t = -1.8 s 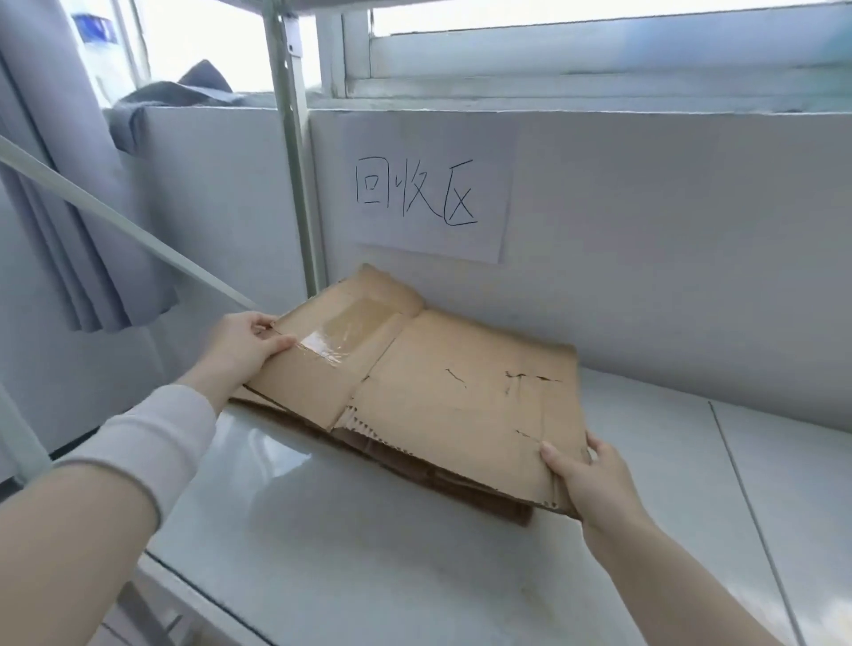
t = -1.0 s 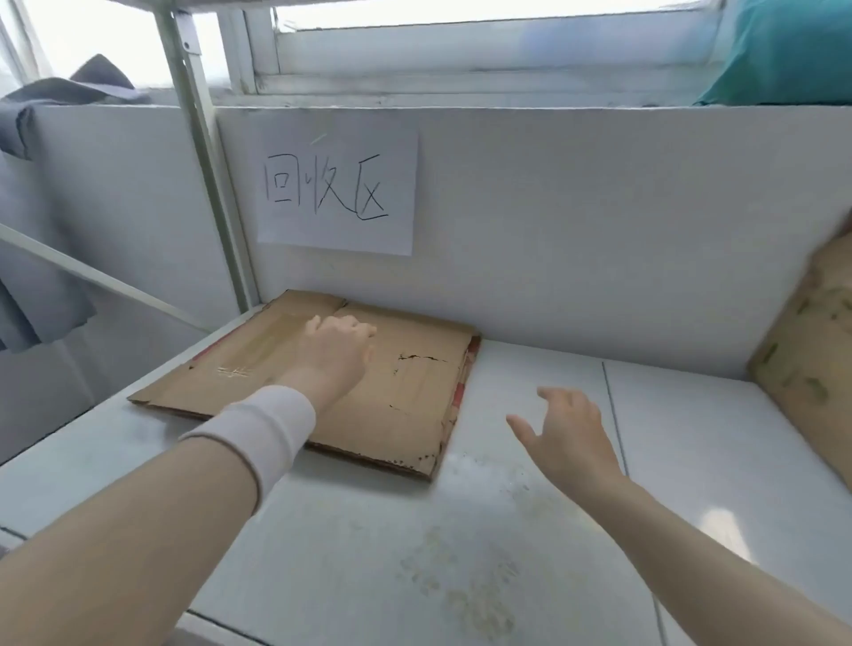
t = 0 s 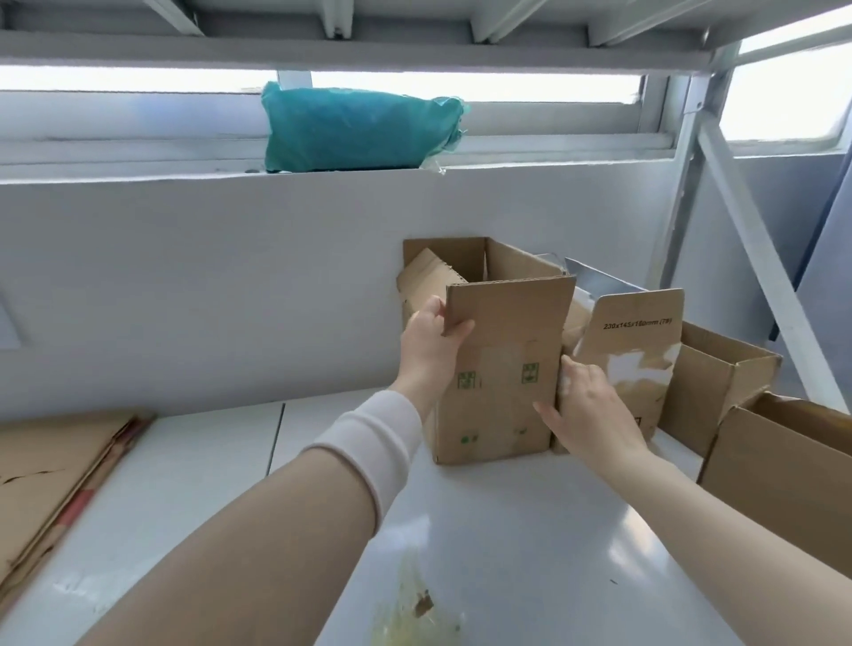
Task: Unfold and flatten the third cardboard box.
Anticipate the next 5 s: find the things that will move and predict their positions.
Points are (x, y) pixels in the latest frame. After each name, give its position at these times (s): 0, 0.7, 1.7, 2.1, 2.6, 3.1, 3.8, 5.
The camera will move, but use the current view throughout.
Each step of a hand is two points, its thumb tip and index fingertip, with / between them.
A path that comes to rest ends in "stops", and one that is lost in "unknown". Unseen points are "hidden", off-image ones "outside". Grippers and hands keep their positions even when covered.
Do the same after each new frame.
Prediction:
cardboard box with green print: (490, 353) (123, 430) (14, 532) (40, 508) (71, 503) (37, 512) (75, 496) outside
strip of clear packing tape: hidden (143, 607) (44, 626) (54, 607) (82, 582) (23, 584) outside outside
left hand: (468, 317)/(458, 323) outside outside/(0, 331) outside (40, 417)/(54, 348) (25, 415)/(40, 349) (13, 408)/(39, 352) outside
right hand: (536, 397)/(566, 354) (155, 371)/(242, 319) (19, 412)/(50, 422) (43, 425)/(174, 340) (92, 360)/(153, 352) (36, 373)/(43, 409) outside/(28, 579) outside

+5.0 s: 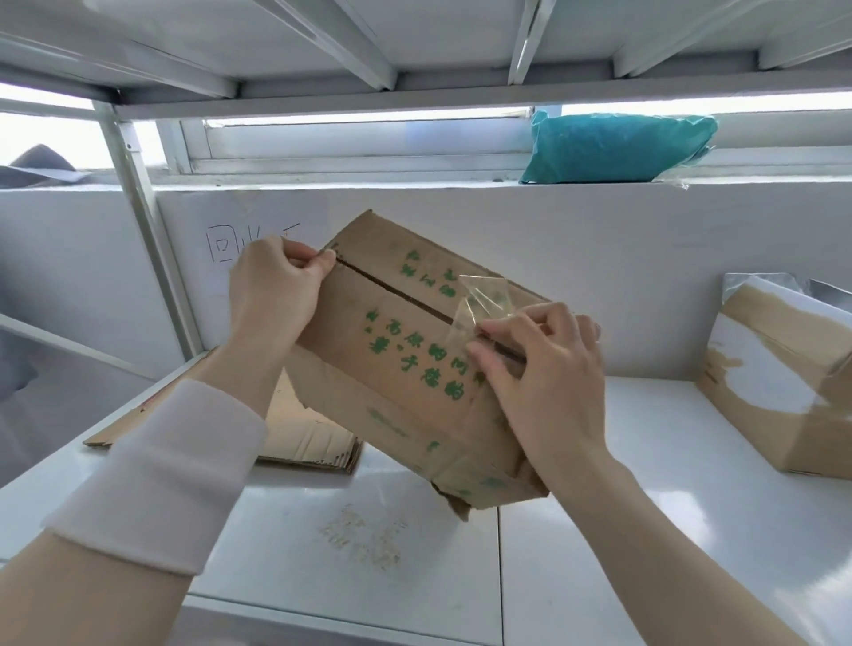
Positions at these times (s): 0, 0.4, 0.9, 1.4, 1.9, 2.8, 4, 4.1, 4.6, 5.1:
cardboard box with green print: (419, 360) (399, 371) (413, 386) (449, 392) (448, 393) (451, 394) (538, 342) (544, 340) (478, 389) (436, 400)
strip of clear packing tape: (479, 309) (453, 314) (512, 318) (545, 362) (561, 357) (655, 537) hidden hidden hidden hidden
left hand: (330, 241)/(318, 249) (409, 279)/(416, 249) (438, 307)/(411, 290) (490, 331)/(462, 304) (493, 334)/(464, 305) (492, 337)/(463, 308) (517, 235)/(473, 273) (499, 198)/(435, 271) (369, 315)/(355, 252) (282, 256)/(287, 248)
right hand: (464, 338)/(481, 325) (402, 325)/(436, 302) (525, 339)/(517, 317) (544, 348)/(558, 362) (573, 346)/(597, 326) (667, 523)/(664, 559) (687, 200)/(674, 217) (707, 204)/(693, 224) (638, 240)/(635, 265) (497, 539)/(492, 461)

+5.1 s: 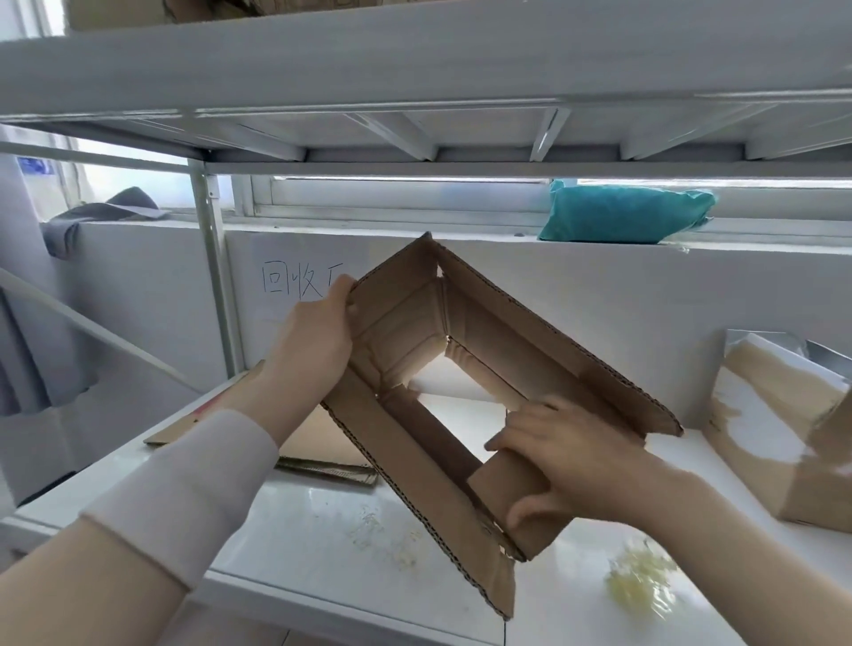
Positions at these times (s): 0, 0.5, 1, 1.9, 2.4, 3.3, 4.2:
cardboard box with green print: (459, 413) (442, 449) (415, 517) (433, 540) (427, 539) (411, 514) (294, 415)
left hand: (350, 295)/(353, 289) (282, 418)/(325, 381) (329, 535)/(341, 485) (392, 461)/(382, 434) (389, 450)/(381, 428) (225, 497)/(229, 502) (208, 415)/(204, 417)
right hand: (503, 527)/(502, 468) (569, 485)/(560, 487) (484, 577)/(477, 556) (477, 541)/(494, 490) (480, 541)/(500, 507) (526, 527)/(521, 548) (346, 420)/(365, 436)

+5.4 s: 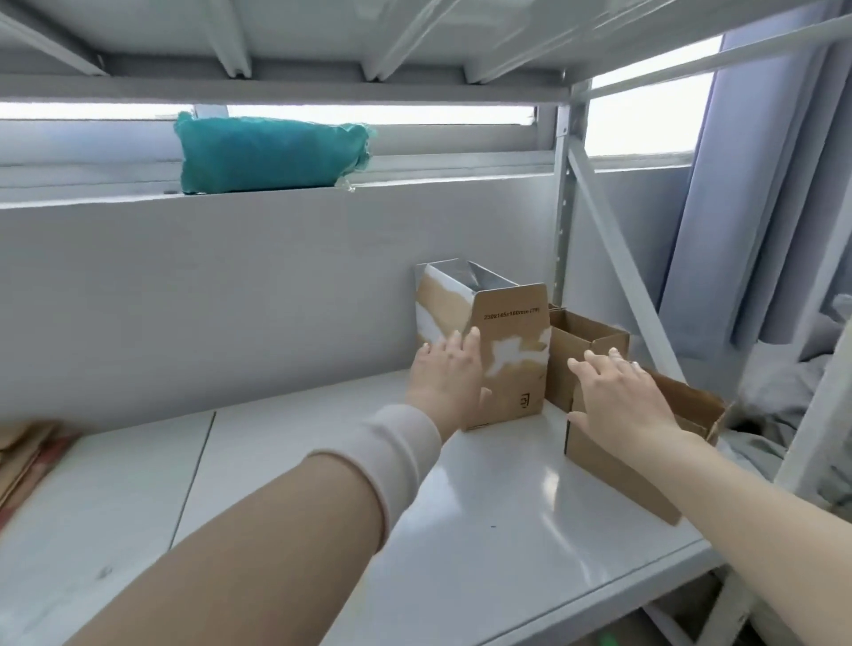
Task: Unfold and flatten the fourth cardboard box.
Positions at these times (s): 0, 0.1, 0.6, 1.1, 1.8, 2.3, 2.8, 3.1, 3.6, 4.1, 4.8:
foil-lined cardboard box with white patches: (486, 342) (486, 342) (489, 343) (343, 264) (14, 538) (16, 531) (11, 534) (41, 527) outside outside outside
strip of clear packing tape: hidden hidden hidden hidden (53, 596) (30, 584) outside outside (7, 639) (129, 603) (79, 582)
left hand: (487, 380)/(472, 319) (495, 352)/(475, 288) (486, 313)/(484, 297) (267, 131)/(255, 143) (0, 473)/outside outside outside outside outside/(4, 476) outside (75, 478)/(26, 429)
right hand: (558, 401)/(565, 346) (554, 389)/(557, 337) (537, 363)/(551, 318) (415, 325)/(431, 291) (84, 439)/(106, 469) outside/(26, 373) outside outside outside (142, 633)/(158, 621) (61, 572)/(90, 567)

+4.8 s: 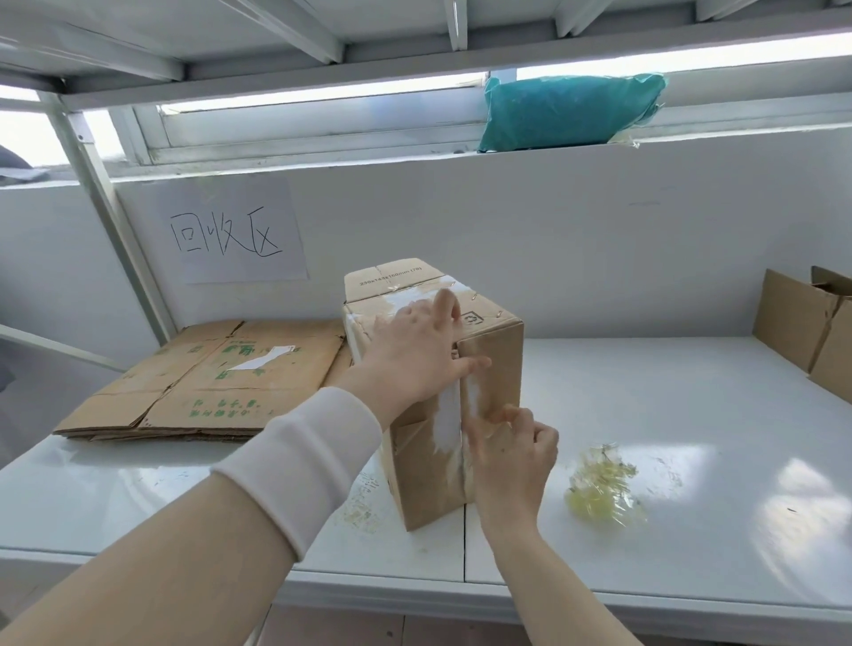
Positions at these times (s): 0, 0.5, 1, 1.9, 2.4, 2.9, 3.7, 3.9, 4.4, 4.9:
foil-lined cardboard box with white patches: (437, 393) (355, 349) (375, 424) (386, 406) (507, 360) (508, 360) (481, 351) stops
crumpled wad of yellowish tape: (602, 486) (602, 486) (602, 486) (602, 486) (602, 486) (602, 486) (602, 486) (602, 486) (602, 486) (622, 494)
strip of clear packing tape: (479, 426) (472, 324) (543, 320) (456, 192) (514, 201) (608, 123) (579, 479) (585, 475) (633, 450) (610, 450)
left hand: (490, 355)/(451, 316) (314, 276)/(301, 213) (416, 364)/(395, 335) (453, 324)/(431, 247) (484, 356)/(478, 322) (509, 349)/(490, 315) (474, 334)/(455, 307) (479, 334)/(459, 307) stops
right hand: (466, 416)/(488, 418) (485, 325)/(496, 335) (545, 312)/(547, 313) (460, 163)/(458, 152) (515, 181)/(514, 182) (655, 68)/(652, 56) (599, 490)/(565, 471) (606, 483)/(581, 463) (600, 370)/(595, 363) (625, 491)/(617, 453)

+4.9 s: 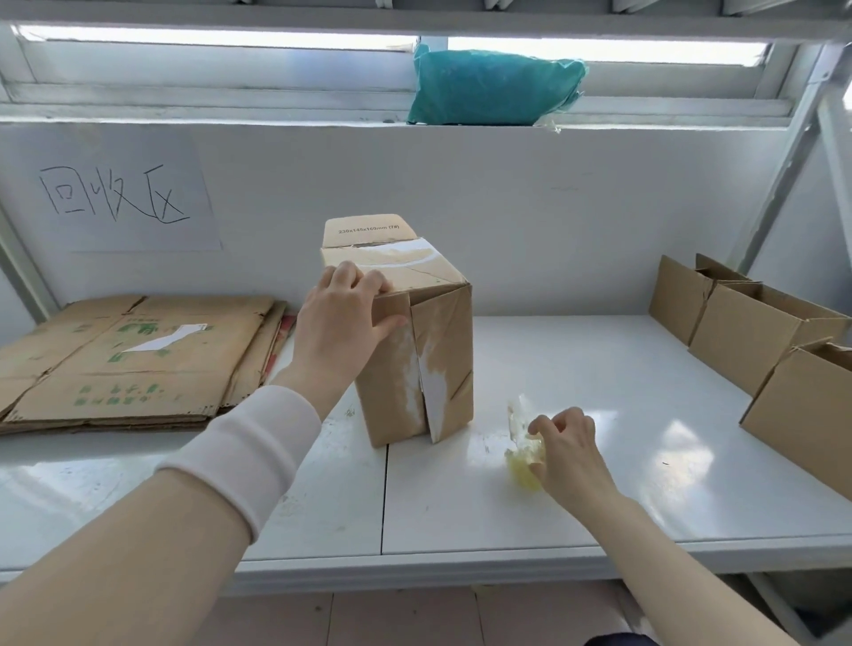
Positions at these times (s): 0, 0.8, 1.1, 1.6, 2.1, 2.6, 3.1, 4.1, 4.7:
foil-lined cardboard box with white patches: (403, 329) (405, 329) (405, 328) (358, 326) (394, 302) (396, 302) (340, 264) (339, 396) (346, 409)
left hand: (404, 314)/(383, 285) (407, 315)/(386, 284) (409, 312)/(387, 282) (363, 305)/(334, 290) (358, 304)/(352, 196) (312, 152)/(297, 163) (194, 132)/(205, 137) (312, 377)/(310, 365) (315, 359)/(304, 337)
right hand: (533, 456)/(528, 422) (548, 460)/(533, 470) (466, 390)/(496, 332) (403, 369)/(426, 323) (467, 280)/(460, 300) (482, 263)/(497, 220) (439, 340)/(457, 347) (355, 410)/(365, 403) (365, 421)/(381, 380)

